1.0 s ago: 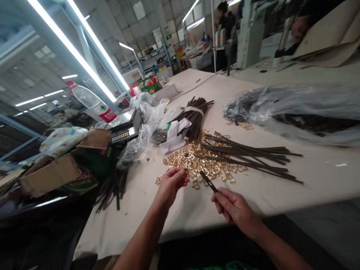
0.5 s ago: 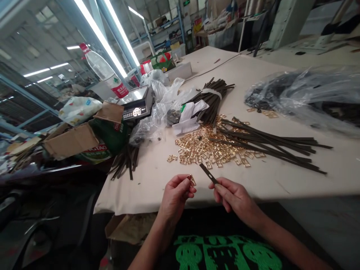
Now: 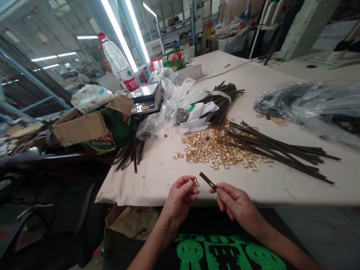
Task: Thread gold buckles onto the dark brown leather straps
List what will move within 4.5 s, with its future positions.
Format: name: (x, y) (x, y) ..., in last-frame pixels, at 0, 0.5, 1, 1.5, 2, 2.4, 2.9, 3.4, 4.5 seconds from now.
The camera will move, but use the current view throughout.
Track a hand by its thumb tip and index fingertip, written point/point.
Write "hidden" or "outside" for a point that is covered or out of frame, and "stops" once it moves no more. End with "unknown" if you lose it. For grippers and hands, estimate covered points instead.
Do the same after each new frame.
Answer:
dark brown leather strap: (210, 184) (207, 187) (206, 191) (205, 191) (201, 188) (203, 191) (202, 190) (203, 191) (211, 226)
gold buckle: (195, 181) (196, 182) (204, 191) (209, 195) (205, 193) (205, 195) (207, 195) (208, 196) (213, 215)
left hand: (194, 180)/(193, 179) (195, 182)/(193, 176) (201, 188)/(200, 182) (209, 194)/(208, 189) (204, 189)/(203, 186) (203, 189)/(204, 189) (205, 192)/(206, 191) (205, 194)/(208, 192) (214, 217)/(214, 215)
right hand: (215, 189)/(210, 194) (211, 191)/(205, 195) (211, 195)/(205, 198) (210, 195)/(213, 207) (210, 198)/(211, 209) (204, 205)/(202, 199) (207, 198)/(204, 200) (207, 198)/(207, 204) (209, 218)/(212, 235)

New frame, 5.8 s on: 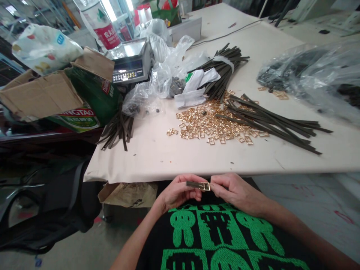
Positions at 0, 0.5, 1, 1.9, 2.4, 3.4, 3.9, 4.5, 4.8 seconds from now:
dark brown leather strap: (198, 185) (198, 189) (204, 186) (198, 184) (197, 185) (196, 182) (197, 181) (204, 183) (211, 202)
gold buckle: (206, 187) (205, 190) (201, 185) (204, 184) (205, 187) (201, 183) (201, 183) (208, 178) (210, 190)
left hand: (199, 186)/(205, 184) (203, 189)/(204, 188) (201, 187)/(203, 183) (204, 185)/(204, 184) (205, 187)/(205, 185) (200, 183)/(200, 185) (200, 181)/(199, 185) (196, 180)/(202, 184) (213, 197)/(212, 184)
right hand: (208, 184)/(224, 197) (207, 188)/(223, 199) (210, 185)/(226, 196) (203, 184)/(214, 197) (202, 186)/(216, 198) (204, 183)/(217, 195) (203, 184)/(211, 197) (208, 179)/(219, 193) (209, 190)/(226, 202)

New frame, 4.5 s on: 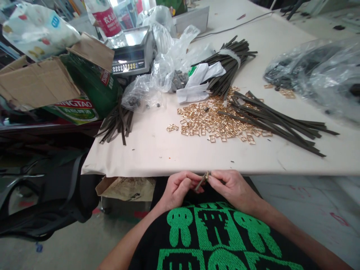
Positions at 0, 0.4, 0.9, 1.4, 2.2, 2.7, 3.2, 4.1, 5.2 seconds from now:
dark brown leather strap: (202, 181) (209, 200) (231, 184) (199, 147) (205, 146) (202, 147) (204, 147) (204, 147) (203, 149)
gold buckle: (207, 175) (209, 188) (207, 183) (191, 167) (204, 171) (204, 171) (203, 170) (201, 170) (208, 171)
small dark leather keeper loop: hidden hidden hidden hidden (207, 140) (204, 141) (206, 141) (204, 139) (202, 123)
left hand: (195, 178)/(201, 181) (211, 195)/(211, 182) (205, 183)/(202, 189) (194, 168)/(193, 175) (202, 174)/(202, 178) (202, 175)/(200, 179) stops
right hand: (207, 177)/(218, 191) (208, 187)/(224, 200) (218, 184)/(227, 190) unknown

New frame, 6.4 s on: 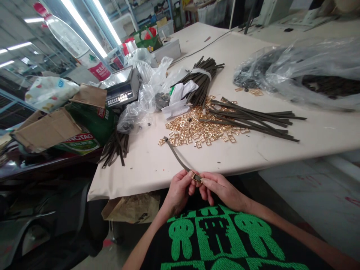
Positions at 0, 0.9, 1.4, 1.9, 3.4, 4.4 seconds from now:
dark brown leather strap: (179, 160) (182, 161) (190, 153) (198, 145) (195, 144) (192, 146)
gold buckle: (196, 178) (194, 176) (202, 167) (210, 159) (204, 160) (202, 166)
small dark leather keeper loop: (166, 140) (161, 138) (168, 131) (175, 124) (198, 156) (199, 162)
right hand: (200, 179)/(198, 189) (193, 176)/(194, 190) unknown

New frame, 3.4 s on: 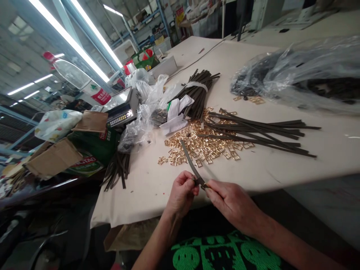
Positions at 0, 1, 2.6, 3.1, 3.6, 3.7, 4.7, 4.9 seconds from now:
dark brown leather strap: (192, 167) (190, 168) (182, 172) (189, 172) (184, 170) (184, 171) (219, 172) (215, 174)
gold buckle: (204, 186) (203, 191) (206, 191) (206, 193) (208, 195) (208, 195) hidden hidden
small dark leather keeper loop: (196, 181) (198, 189) (164, 151) (177, 154) (173, 159) (172, 159) hidden hidden
left hand: (195, 180)/(191, 181) (199, 186)/(197, 187) (169, 156)/(165, 150) (173, 159)/(177, 155) (171, 152)/(177, 153) (170, 152)/(175, 152) (168, 178)/(181, 191) (189, 139)/(189, 141)
right hand: (207, 188)/(212, 201) (207, 194)/(209, 203) (206, 190)/(209, 203) (208, 193)/(197, 187) (208, 195)/(200, 193) (208, 196)/(200, 192) (231, 169)/(227, 172) (228, 172)/(228, 179)

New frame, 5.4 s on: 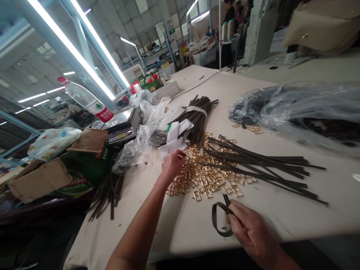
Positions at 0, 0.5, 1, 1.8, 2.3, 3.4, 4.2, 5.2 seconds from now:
dark brown leather strap: (215, 215) (204, 245) (191, 265) outside outside outside outside outside
small dark leather keeper loop: (184, 154) (187, 208) (188, 240) outside outside outside outside hidden
left hand: (185, 158)/(186, 156) (190, 213)/(181, 211) (189, 242)/(185, 246) outside/(197, 268) outside/(195, 269) outside/(197, 262) outside/(200, 259) unknown
right hand: (229, 214)/(231, 226) (219, 240)/(225, 259) (204, 268)/outside outside outside outside outside outside

